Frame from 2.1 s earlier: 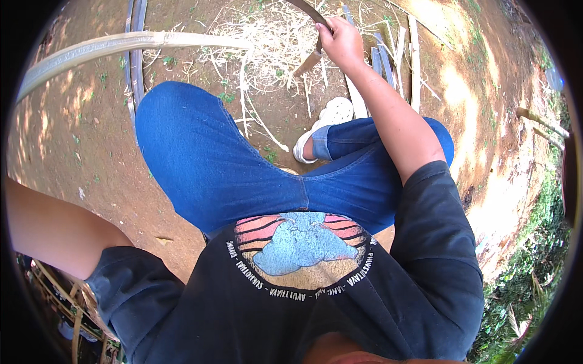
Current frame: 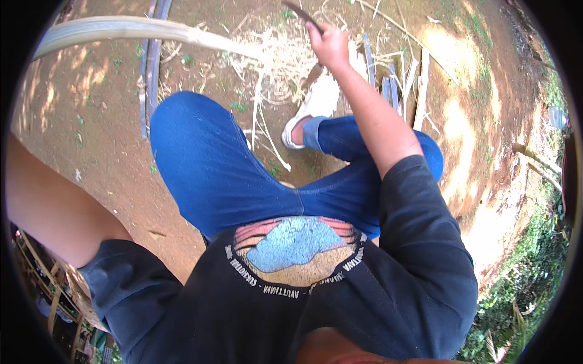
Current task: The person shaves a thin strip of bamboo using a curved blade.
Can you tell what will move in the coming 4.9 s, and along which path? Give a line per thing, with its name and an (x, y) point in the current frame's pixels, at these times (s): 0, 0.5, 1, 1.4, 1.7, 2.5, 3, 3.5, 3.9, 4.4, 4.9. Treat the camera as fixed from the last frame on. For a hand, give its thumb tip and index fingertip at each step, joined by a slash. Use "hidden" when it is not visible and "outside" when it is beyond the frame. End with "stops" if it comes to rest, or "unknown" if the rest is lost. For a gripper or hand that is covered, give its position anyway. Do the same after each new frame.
long pale bamboo strip: hidden hidden (111, 42) (72, 49) (75, 49) (82, 49) hidden hidden (77, 32) (104, 9) (108, 17)
curved blade with wooden handle: (318, 28) (331, 40) (299, 44) (252, 31) (141, 44) (75, 118) (151, 61) (113, 65) (223, 53) (156, 39) (231, 58)
right hand: (309, 28)/(311, 30) (324, 47)/(319, 44) (287, 69)/(291, 68) (236, 60)/(240, 68) (158, 86)/(174, 95) (116, 145)/(137, 146) (160, 110)/(171, 115) (143, 106)/(165, 116) (227, 75)/(237, 82) (173, 71)/(180, 88) (226, 71)/(222, 88)

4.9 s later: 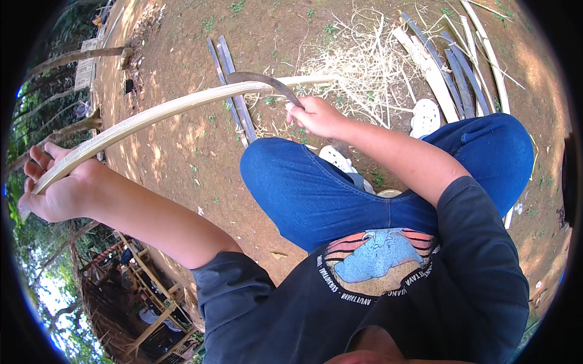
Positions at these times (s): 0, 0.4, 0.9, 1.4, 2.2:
long pale bamboo strip: (169, 107) (164, 106) (167, 107) (153, 106) (161, 110)
curved blade with wooden handle: (288, 94) (278, 89) (281, 91) (292, 87) (214, 113)
left hand: (27, 205)/(33, 181) (26, 203)/(33, 174) (31, 203)/(36, 176) (26, 180)/(30, 155) (33, 188)/(36, 162)
right hand: (288, 106)/(292, 120) (280, 102)/(296, 121) (285, 100)/(297, 116) (297, 89)/(292, 104) (230, 123)/(264, 143)

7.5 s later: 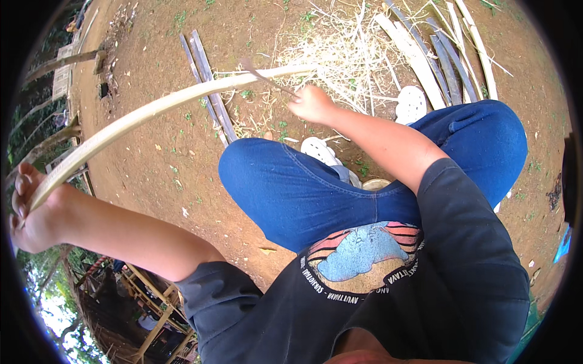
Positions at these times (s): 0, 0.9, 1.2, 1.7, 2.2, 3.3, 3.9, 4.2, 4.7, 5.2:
long pale bamboo strip: (155, 107) (139, 121) (130, 116) (122, 120) (129, 111) (111, 109) (128, 100) (120, 104) (105, 112) (110, 105)
curved blade with wooden handle: (281, 88) (188, 119) (263, 88) (219, 97) (264, 87) (123, 139) (184, 109) (252, 83) (168, 116) (140, 114)
right hand: (291, 106)/(300, 108) (230, 137)/(246, 141) (279, 107)/(290, 112) (243, 117)/(260, 123) (272, 111)/(285, 116) (178, 156)/(202, 155) (215, 136)/(237, 137) (268, 109)/(282, 113) (191, 153)/(221, 147) (181, 160)/(218, 152)

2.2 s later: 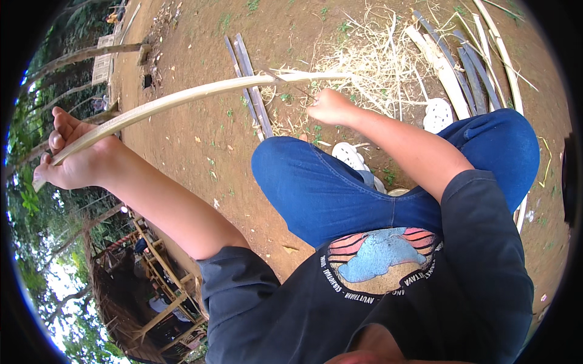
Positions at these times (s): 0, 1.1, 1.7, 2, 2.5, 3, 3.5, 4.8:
long pale bamboo strip: (178, 97) (164, 93) (178, 87) (171, 90) (160, 93) (165, 88) (169, 84) (179, 83)
curved blade with wooden handle: (299, 89) (172, 118) (227, 101) (289, 85) (212, 104) (189, 99) (228, 92) (291, 79)
left hand: (43, 176)/(51, 153) (40, 187)/(50, 142) (37, 187)/(48, 143) (36, 180)/(49, 136) (28, 174)/(48, 152) (28, 172)/(44, 146) (29, 166)/(43, 135) (28, 151)/(49, 145)
right hand: (305, 111)/(317, 117) (217, 137)/(238, 140) (252, 126)/(271, 130) (302, 109)/(314, 114) (229, 137)/(256, 135) (220, 141)/(252, 138) (248, 128)/(273, 127) (301, 105)/(311, 109)

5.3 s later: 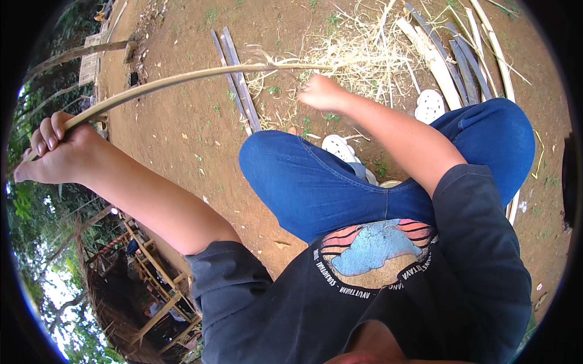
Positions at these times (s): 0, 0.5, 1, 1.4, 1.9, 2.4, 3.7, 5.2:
curved blade with wooden handle: (291, 76) (198, 109) (238, 90) (277, 79) (298, 80) (180, 124) (270, 85) (279, 80)
left hand: (22, 190)/(36, 156) (21, 202)/(37, 174) (20, 198)/(36, 171) (25, 205)/(34, 177) (23, 202)/(32, 172) (22, 206)/(31, 173) (26, 194)/(38, 165) (25, 198)/(37, 167)
right hand: (302, 97)/(311, 101) (237, 138)/(258, 138) (262, 122)/(279, 124) (291, 110)/(304, 115) (309, 101)/(317, 108) (232, 144)/(253, 146) (283, 108)/(298, 113) (279, 92)/(287, 101)

